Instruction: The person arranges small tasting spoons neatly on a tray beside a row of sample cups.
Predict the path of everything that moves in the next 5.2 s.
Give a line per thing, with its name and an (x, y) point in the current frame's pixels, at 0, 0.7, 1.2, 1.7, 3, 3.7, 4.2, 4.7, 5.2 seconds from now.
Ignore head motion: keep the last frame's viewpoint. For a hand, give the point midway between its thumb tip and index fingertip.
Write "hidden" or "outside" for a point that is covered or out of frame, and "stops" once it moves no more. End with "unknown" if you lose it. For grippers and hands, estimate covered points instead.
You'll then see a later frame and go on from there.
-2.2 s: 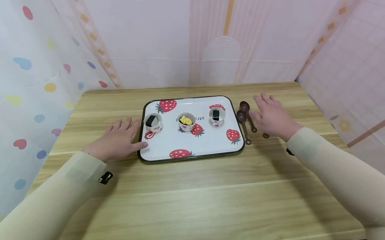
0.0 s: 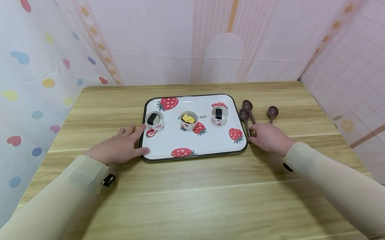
brown plastic spoon: (246, 125) (246, 124) (244, 123) (244, 114) (215, 116) (204, 113) (192, 111) (176, 119) (173, 120)
right hand: (239, 137) (241, 136) (241, 135) (238, 127) (211, 131) (199, 128) (188, 128) (172, 136) (168, 136)

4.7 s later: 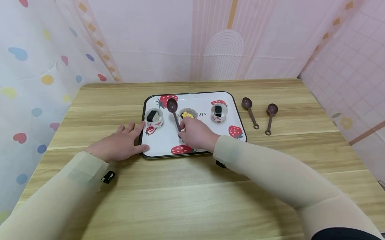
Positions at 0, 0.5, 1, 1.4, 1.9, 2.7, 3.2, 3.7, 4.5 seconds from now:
right hand: (171, 133) (167, 134) (168, 135) (168, 135) (167, 139) (173, 130) (202, 117) (226, 113) (240, 108)

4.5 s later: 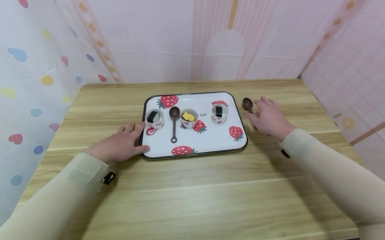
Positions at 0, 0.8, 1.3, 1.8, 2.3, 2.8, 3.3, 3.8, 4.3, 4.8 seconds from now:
brown plastic spoon: (272, 118) (272, 118) (272, 118) (272, 118) (272, 116) (273, 116) (272, 117) (272, 116) (271, 111) (261, 110)
right hand: (241, 108) (248, 108) (254, 115) (256, 129) (258, 130) (259, 128) (260, 130) (261, 131) (260, 127) (251, 126)

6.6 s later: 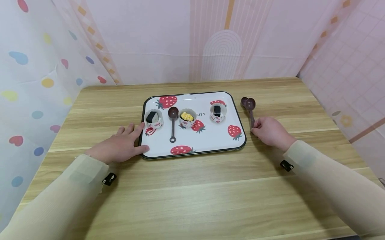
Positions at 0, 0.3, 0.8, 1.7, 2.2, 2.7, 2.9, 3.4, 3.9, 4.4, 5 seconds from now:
brown plastic spoon: (251, 114) (251, 114) (251, 114) (249, 115) (247, 117) (245, 118) (245, 118) (243, 117) (245, 111) (229, 113) (228, 110)
right hand: (243, 132) (243, 132) (242, 132) (242, 133) (241, 133) (239, 132) (239, 131) (237, 132) (237, 127) (223, 129) (222, 125)

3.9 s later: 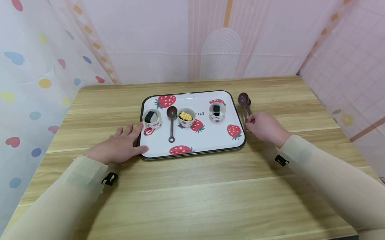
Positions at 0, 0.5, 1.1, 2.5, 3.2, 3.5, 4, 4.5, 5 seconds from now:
brown plastic spoon: (245, 110) (228, 112) (228, 109) (201, 120) stops
right hand: (237, 126) (222, 129) (221, 125) (196, 137) (196, 139) (198, 135) (231, 110) (244, 112) (244, 117)

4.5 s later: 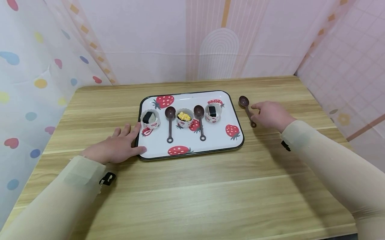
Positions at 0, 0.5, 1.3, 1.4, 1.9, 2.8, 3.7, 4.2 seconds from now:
brown plastic spoon: (248, 111) (248, 111) (247, 110) (248, 110) (246, 110) (243, 108) (239, 108) (236, 111)
right hand: (242, 112) (242, 117) (241, 120) (241, 120) (241, 121) (241, 121) (235, 123) (232, 125)

